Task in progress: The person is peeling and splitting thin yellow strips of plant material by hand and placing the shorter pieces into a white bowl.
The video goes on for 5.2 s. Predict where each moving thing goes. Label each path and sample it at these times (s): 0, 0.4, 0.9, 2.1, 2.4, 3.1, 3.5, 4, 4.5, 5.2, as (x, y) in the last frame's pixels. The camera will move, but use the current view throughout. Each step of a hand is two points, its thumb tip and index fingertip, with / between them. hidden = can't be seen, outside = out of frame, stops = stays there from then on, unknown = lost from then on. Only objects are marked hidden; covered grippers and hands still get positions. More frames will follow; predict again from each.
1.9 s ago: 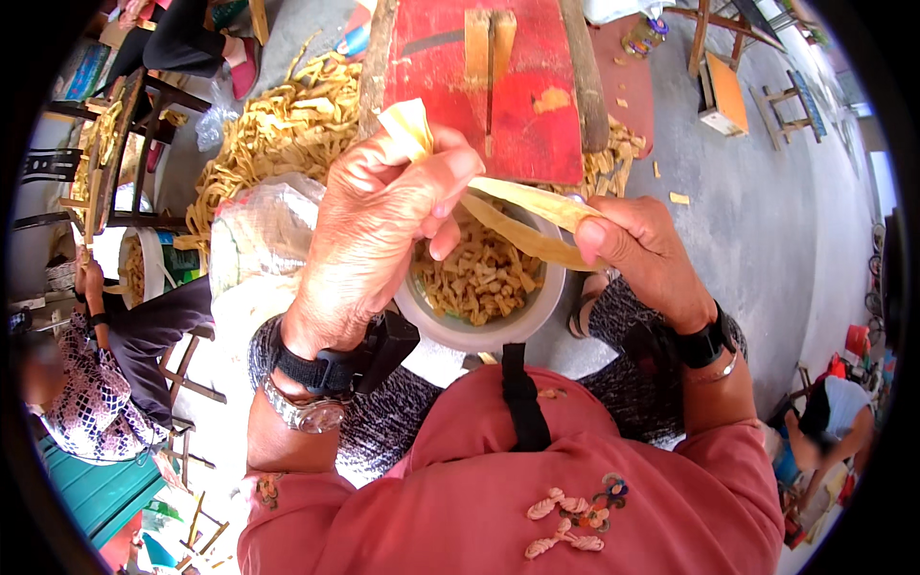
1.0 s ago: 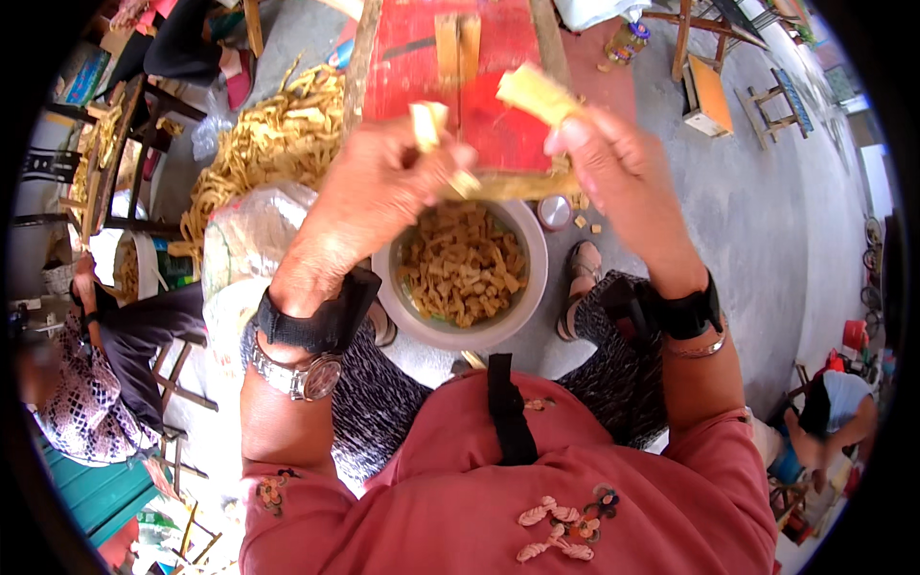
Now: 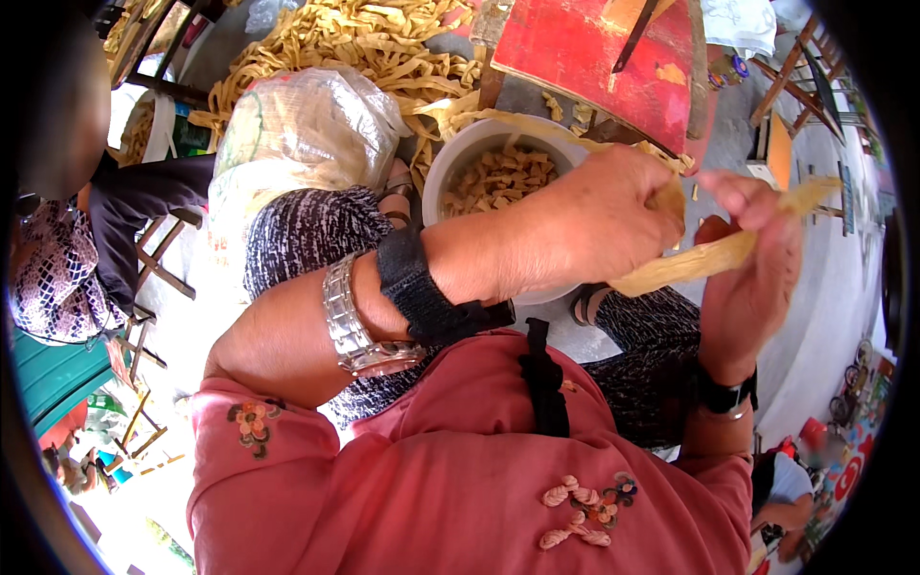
long yellow strip: (697, 262) (701, 223) (672, 173) (648, 253) (645, 261) (608, 193) (617, 171) (621, 161) (619, 161) (668, 173)
left hand: (675, 224)/(661, 242) (672, 222)/(677, 205) (697, 196)/(700, 184) (696, 167)/(685, 197) (709, 172)/(696, 257) (647, 107)/(658, 207) (682, 223)/(666, 184) (673, 207)/(662, 192) (678, 218)/(660, 196) (660, 97)/(649, 98)
right hand: (789, 211)/(745, 222) (708, 177)/(671, 175) (694, 206)/(665, 198) (691, 196)/(680, 165) (737, 199)/(668, 189) (671, 218)/(633, 208) (653, 209)/(624, 219) (679, 224)/(631, 222) (675, 260)/(619, 189) (688, 225)/(664, 243)

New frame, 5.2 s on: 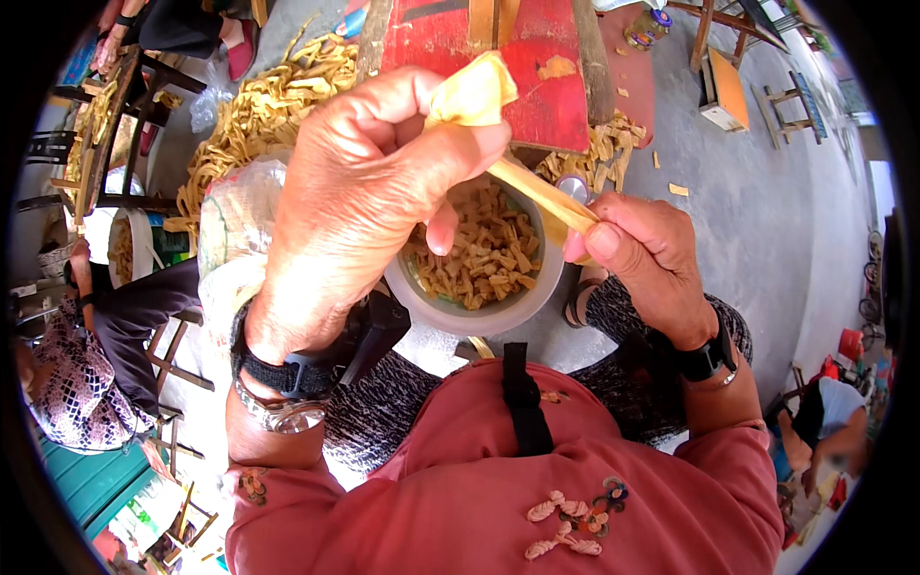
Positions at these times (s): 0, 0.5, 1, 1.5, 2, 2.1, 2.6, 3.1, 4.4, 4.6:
long yellow strip: (543, 194) (536, 66) (515, 59) (484, 186) (568, 241) (567, 245) (541, 252) hidden (645, 199) (560, 170)
left hand: (494, 128)/(491, 130) (463, 22)/(475, 34) (447, 21)/(445, 27) (527, 234)/(525, 234) (568, 214)/(571, 219) (563, 233)/(571, 236) (509, 169)/(505, 175) (566, 173)/(572, 158) (607, 223)/(592, 180) (553, 183)/(571, 147)
right hand: (589, 235)/(578, 256) (608, 91)/(607, 127) (558, 65)/(569, 84) (533, 245)/(546, 229) (599, 202)/(567, 204) (601, 174)/(567, 184) (551, 173)/(522, 157) (626, 161)/(556, 147) (632, 172)/(602, 150) (563, 199)/(565, 148)

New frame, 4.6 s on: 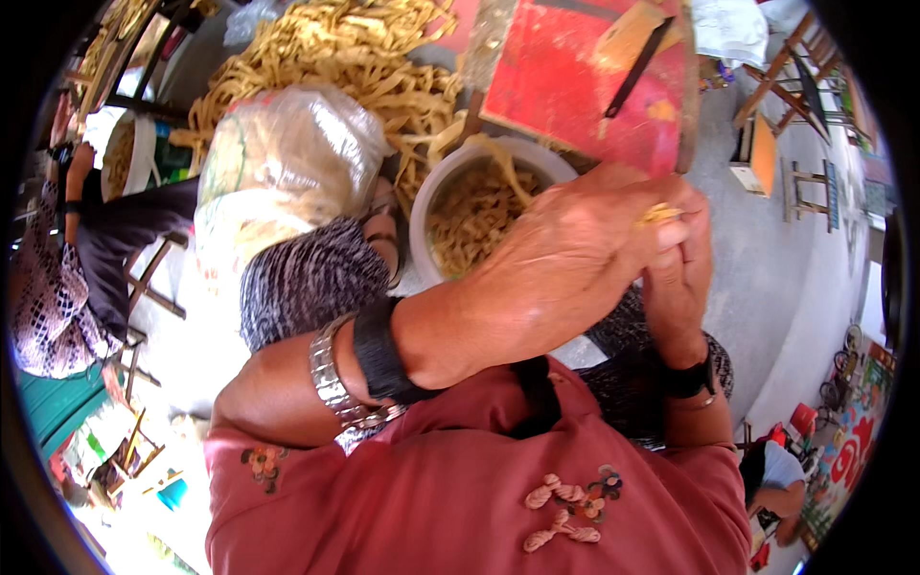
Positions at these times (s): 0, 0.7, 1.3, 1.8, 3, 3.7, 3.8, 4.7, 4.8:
long yellow strip: (661, 216) (653, 214) (624, 200) (637, 189) (574, 262) (633, 243) (634, 247) (654, 216) (665, 220)
left hand: (679, 239)/(686, 207) (616, 53)/(673, 155) (648, 135)/(621, 183) (624, 119)/(616, 115) (610, 195)/(604, 225) (629, 209)/(648, 204) (631, 208)/(650, 204) (664, 222)/(689, 176) (669, 236)/(696, 196)
right hand: (649, 238)/(654, 189) (668, 246)/(664, 253) (650, 227)/(621, 223) (666, 220)/(653, 245) (509, 372)/(517, 354) (657, 194)/(621, 214) (656, 197)/(616, 213) (656, 231)/(636, 218) (665, 233)/(635, 210)

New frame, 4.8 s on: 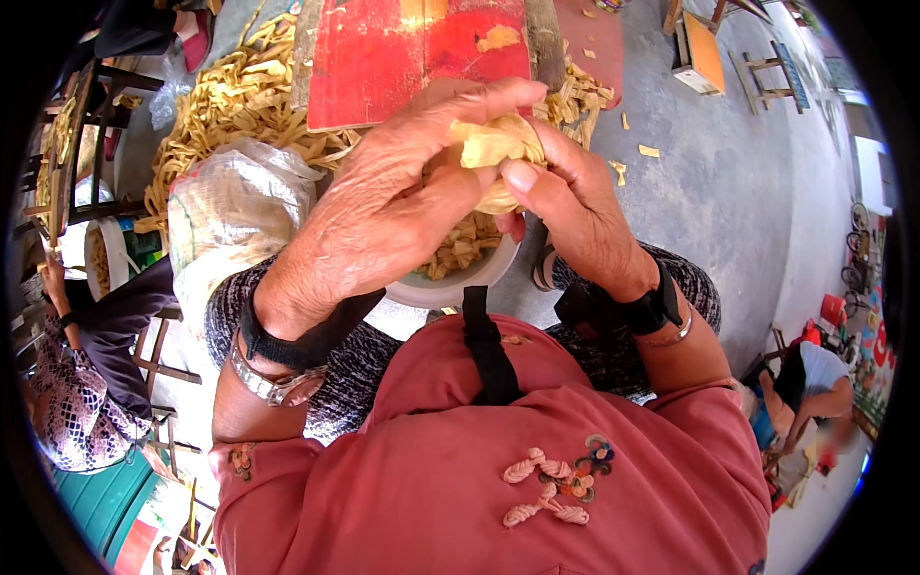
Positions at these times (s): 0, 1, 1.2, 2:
long yellow strip: (500, 151) (482, 159) (486, 154) (467, 113)
left hand: (496, 168)/(529, 108) (374, 52)/(478, 101) (447, 94)/(470, 118) (382, 68)/(393, 60)
right hand: (505, 165)/(478, 154) (533, 178)/(552, 187) (524, 176)/(541, 180) (526, 124)/(545, 152)

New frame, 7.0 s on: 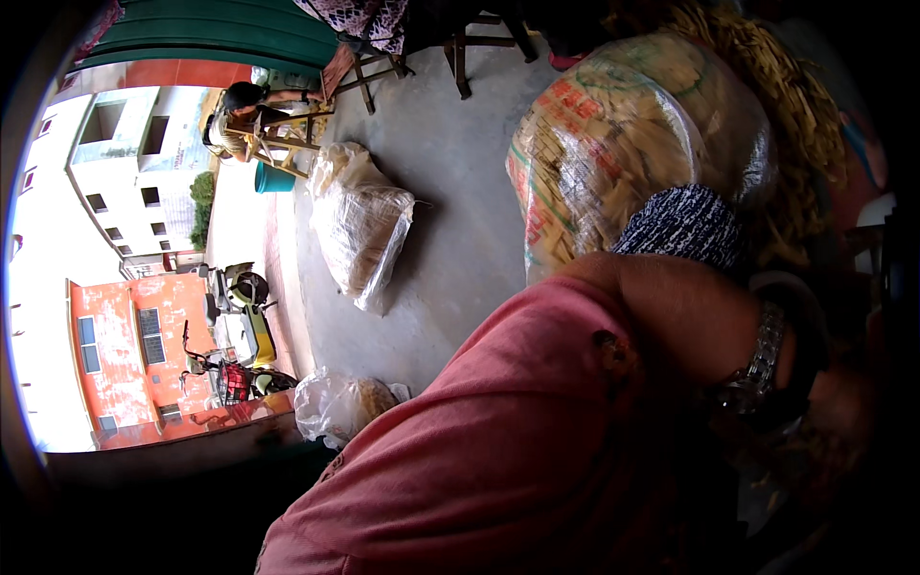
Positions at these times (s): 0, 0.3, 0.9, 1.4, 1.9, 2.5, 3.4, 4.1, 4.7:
long yellow strip: hidden hidden hidden hidden hidden (854, 452) hidden hidden (805, 457)

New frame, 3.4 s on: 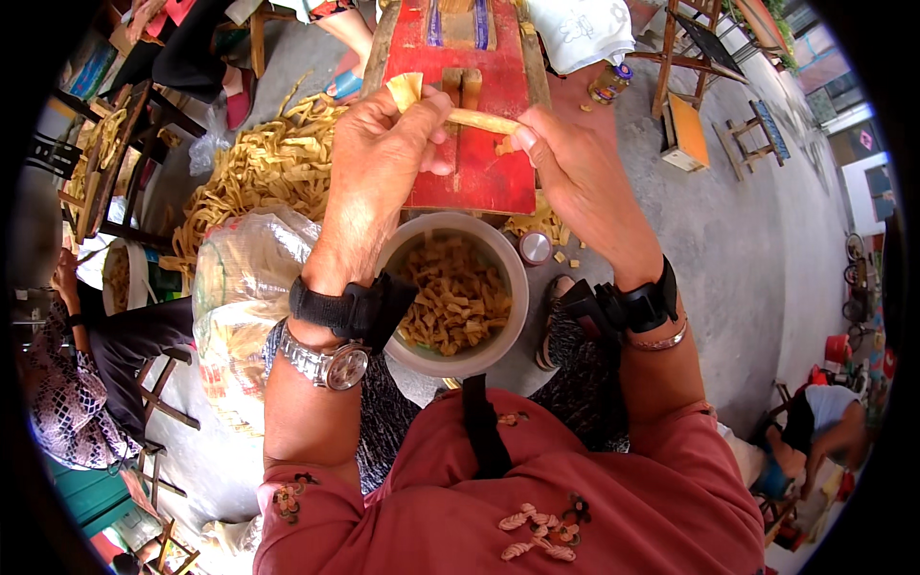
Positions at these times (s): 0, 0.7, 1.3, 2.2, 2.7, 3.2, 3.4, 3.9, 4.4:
long yellow strip: (484, 122) (484, 151) (497, 292) (520, 277) (519, 251) (520, 262) (528, 257) (532, 252) (515, 234)
short knotted yellow piece: (408, 95) (447, 231) hidden hidden hidden hidden hidden hidden hidden
left hand: (442, 98)/(451, 100) (475, 197)/(455, 214) (509, 266)/(515, 290) (509, 263)/(515, 250) (524, 251)/(524, 235) (521, 230)/(537, 233) (530, 241)/(551, 226) (529, 208)/(535, 216) (460, 148)/(529, 187)
right hand: (532, 133)/(539, 141) (510, 182)/(516, 178) (439, 372)/(442, 358) (528, 248)/(512, 275) (532, 259)/(533, 231) (550, 247)/(513, 252) (568, 237)/(520, 242) (571, 232)/(536, 231) (546, 258)/(532, 251)

